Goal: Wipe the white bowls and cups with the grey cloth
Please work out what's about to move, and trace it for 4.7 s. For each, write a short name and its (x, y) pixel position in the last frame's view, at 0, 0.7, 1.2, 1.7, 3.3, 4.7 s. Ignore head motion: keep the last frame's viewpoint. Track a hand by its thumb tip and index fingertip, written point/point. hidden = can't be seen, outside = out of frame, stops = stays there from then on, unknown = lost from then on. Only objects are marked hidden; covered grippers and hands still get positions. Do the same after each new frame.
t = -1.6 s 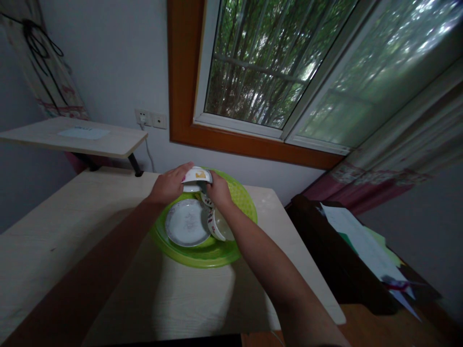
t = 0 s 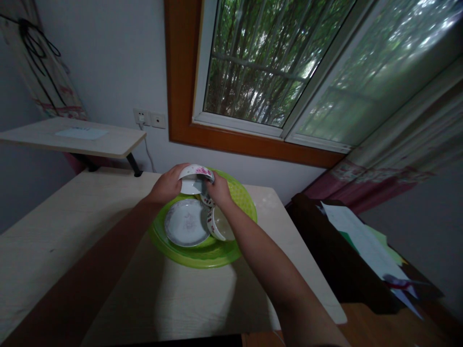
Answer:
grey cloth: (202, 182) (202, 182) (202, 180) (202, 179) (193, 181) (192, 177)
left hand: (180, 181)/(190, 165) (179, 180)/(190, 166) (180, 177)/(188, 168) (187, 173)/(190, 170) (185, 169)/(187, 175) unknown
right hand: (207, 180)/(204, 174) (207, 181)/(204, 175) (206, 180)/(204, 177) (206, 176)/(205, 177) (185, 190)/(190, 187) (177, 200)/(186, 180)

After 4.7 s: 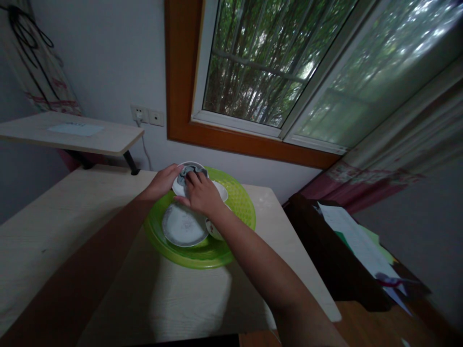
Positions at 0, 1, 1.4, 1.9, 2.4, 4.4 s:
white bowl with pink flowers: hidden (190, 180) (189, 178) (181, 170) (185, 181) (179, 193)
grey cloth: (190, 175) (190, 175) (193, 175) (191, 177) (210, 188) (213, 189)
small white bowl with dark pattern: (220, 192) (220, 192) (220, 192) (220, 192) (220, 192) (207, 190)
right hand: (175, 199)/(184, 179) (176, 204)/(178, 180) (180, 200)/(189, 184) (194, 184)/(195, 180) (218, 183)/(214, 177) (220, 192)/(220, 187)

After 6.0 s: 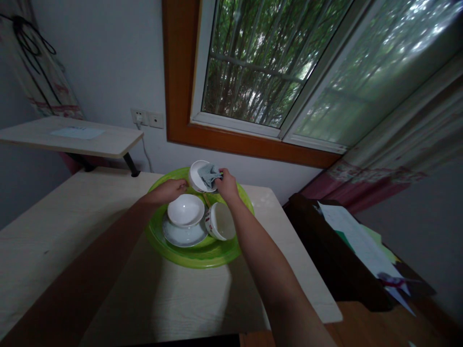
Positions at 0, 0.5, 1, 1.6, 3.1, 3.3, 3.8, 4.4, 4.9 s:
grey cloth: (209, 174) (201, 177) (197, 176) (184, 187) (191, 177) (193, 174) (182, 182) (192, 180) (181, 183)
small white bowl with dark pattern: (204, 176) (195, 181) (192, 186) (193, 180) stops
right hand: (218, 179)/(218, 171) (211, 181)/(209, 171) (209, 180)/(206, 169) (187, 199)/(179, 187) (177, 201)/(184, 180) (176, 199)/(190, 185) (177, 209)/(177, 190) (174, 200)/(191, 192) (175, 203)/(176, 189)

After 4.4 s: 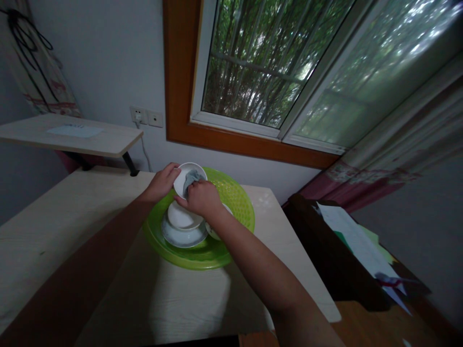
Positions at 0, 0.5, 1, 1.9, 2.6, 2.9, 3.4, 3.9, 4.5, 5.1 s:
grey cloth: (192, 180) (181, 183) (190, 176) (189, 175) (182, 180) (188, 174) (187, 184) (183, 181) (184, 180) (192, 179)
right hand: (173, 200)/(191, 192) (175, 204)/(176, 189) (173, 200)/(188, 183) (176, 201)/(186, 179) (177, 203)/(179, 189) (178, 202)/(184, 179) (181, 199)/(186, 194) (176, 203)/(180, 189) (177, 201)/(179, 182) (180, 193)/(192, 186)

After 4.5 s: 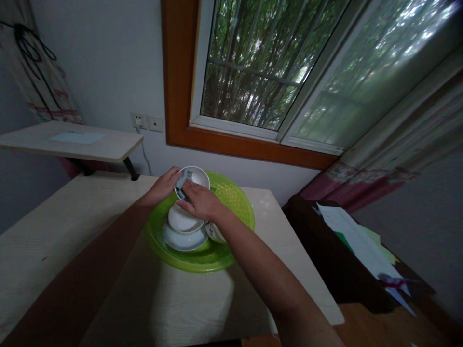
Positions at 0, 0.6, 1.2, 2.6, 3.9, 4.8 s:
right hand: (177, 205)/(179, 186) (180, 196)/(192, 190) (174, 209)/(177, 188) (180, 200)/(181, 184) (179, 198)/(183, 184) (182, 197)/(186, 183)

